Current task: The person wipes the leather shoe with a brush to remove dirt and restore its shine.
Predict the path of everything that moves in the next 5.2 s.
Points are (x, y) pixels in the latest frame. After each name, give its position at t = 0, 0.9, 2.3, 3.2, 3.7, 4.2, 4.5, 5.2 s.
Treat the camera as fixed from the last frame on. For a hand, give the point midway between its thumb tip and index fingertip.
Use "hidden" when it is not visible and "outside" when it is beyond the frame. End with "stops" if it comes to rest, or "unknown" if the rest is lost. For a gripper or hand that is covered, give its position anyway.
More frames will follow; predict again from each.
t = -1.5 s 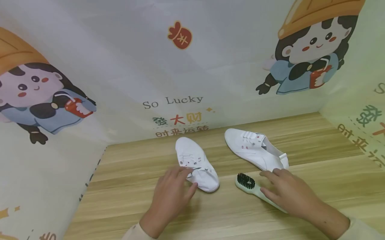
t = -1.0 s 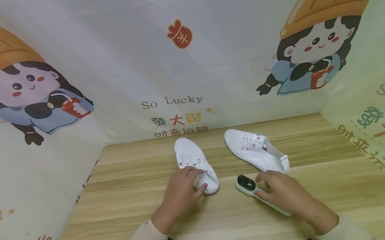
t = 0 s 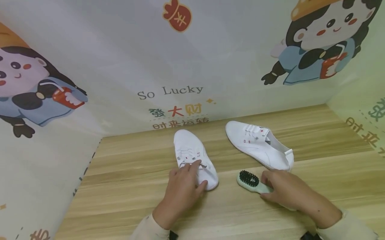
white leather shoe: (194, 156) (201, 164) (212, 156) (215, 153) (217, 163) (215, 167) (217, 163) (217, 162)
pale green shoe brush: (256, 185) (256, 187) (258, 189) (256, 186) (245, 171) (224, 162) (219, 171) (218, 175)
left hand: (199, 167) (183, 155) (197, 151) (197, 157) (195, 172) (200, 176) (199, 181) (200, 181)
right hand: (251, 187) (253, 189) (256, 190) (253, 186) (238, 168) (223, 162) (215, 170) (217, 175)

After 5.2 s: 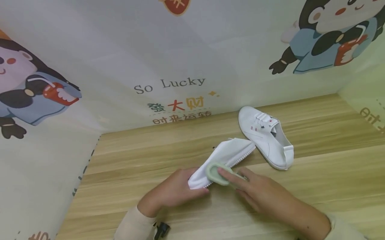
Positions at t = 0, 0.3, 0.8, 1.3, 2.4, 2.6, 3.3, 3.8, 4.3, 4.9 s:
white leather shoe: (221, 160) (219, 160) (218, 161) (219, 160) (220, 164) (220, 164) (221, 164) (219, 164) (219, 163) (224, 169)
pale green shoe brush: (223, 175) (241, 153) (234, 162) (230, 167) (240, 153) (242, 152) (226, 170) (235, 157) (227, 170) (243, 155)
left hand: (203, 180) (203, 180) (204, 179) (205, 180) (206, 182) (206, 182) (207, 182) (206, 181) (206, 181) (214, 183)
right hand: (222, 175) (235, 158) (231, 164) (228, 167) (234, 158) (237, 155) (224, 172) (232, 161) (225, 173) (236, 156)

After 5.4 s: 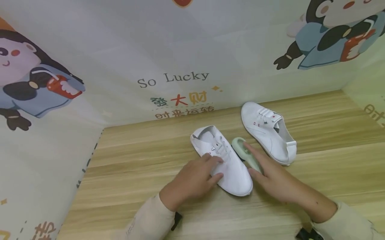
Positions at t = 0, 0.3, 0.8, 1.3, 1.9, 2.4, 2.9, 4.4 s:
white leather shoe: (223, 161) (224, 165) (218, 160) (210, 167) (214, 170) (217, 175) stops
pale green shoe brush: (245, 153) (247, 153) (245, 156) (240, 162) (245, 153) (244, 150) (248, 150) (241, 151)
left hand: (216, 163) (210, 150) (199, 154) (198, 159) (215, 183) (218, 191) (216, 188) (204, 186)
right hand: (237, 152) (239, 153) (239, 154) (236, 161) (239, 153) stops

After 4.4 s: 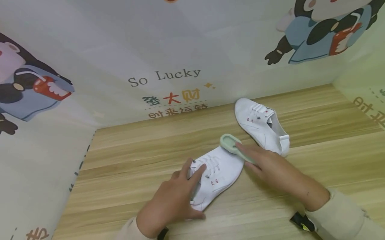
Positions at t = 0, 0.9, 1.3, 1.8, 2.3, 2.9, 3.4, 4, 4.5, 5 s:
white leather shoe: (214, 173) (212, 172) (214, 171) (213, 172) (213, 166) (217, 159) stops
pale green shoe brush: (235, 147) (231, 149) (232, 149) (239, 149) (235, 153) (223, 163) (216, 169) (241, 143) (219, 168) (222, 161)
left hand: (200, 184) (198, 182) (199, 182) (197, 181) (197, 175) stops
right hand: (233, 150) (231, 151) (233, 151) (236, 153) (235, 153) (223, 166) (219, 171) (237, 151) (221, 171) (222, 168)

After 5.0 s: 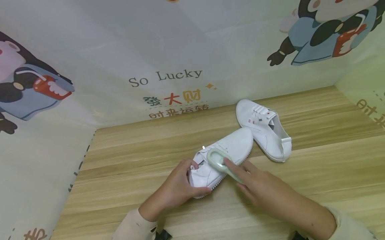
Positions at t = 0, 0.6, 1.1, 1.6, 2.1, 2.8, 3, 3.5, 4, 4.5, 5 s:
white leather shoe: (220, 160) (220, 160) (220, 159) (220, 160) (221, 162) (223, 163) (220, 165) (194, 152) (185, 146) (186, 140) (186, 139)
pale green shoe brush: (223, 163) (229, 159) (221, 168) (233, 155) (250, 141) (254, 136) (254, 137) (250, 139) (249, 140) stops
left hand: (199, 176) (199, 176) (199, 176) (199, 176) (201, 179) (201, 182) (197, 182) (175, 171) (164, 161) (165, 152) (167, 149)
right hand: (222, 171) (229, 163) (222, 173) (232, 159) (245, 146) (250, 141) (250, 141) (246, 144) (245, 144) stops

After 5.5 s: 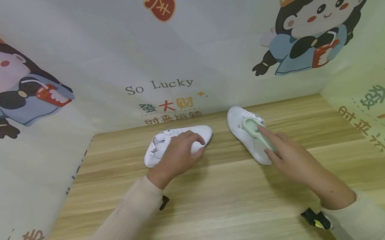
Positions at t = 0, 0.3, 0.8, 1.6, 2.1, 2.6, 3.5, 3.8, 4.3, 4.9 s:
white leather shoe: (250, 135) (250, 135) (251, 131) (244, 138) (229, 156) (217, 164) (218, 168) (216, 165) (216, 163) (219, 161)
pale green shoe brush: (257, 133) (269, 125) (279, 122) (267, 128) (252, 139) (243, 145) (229, 155) (221, 166) (218, 175) (220, 171)
left hand: (198, 144) (231, 151) (259, 144) (237, 156) (206, 171) (193, 178) (196, 173) (196, 172) (194, 172) (197, 179)
right hand: (252, 137) (263, 129) (271, 127) (261, 132) (247, 142) (238, 149) (227, 160) (220, 169) (219, 176) (221, 174)

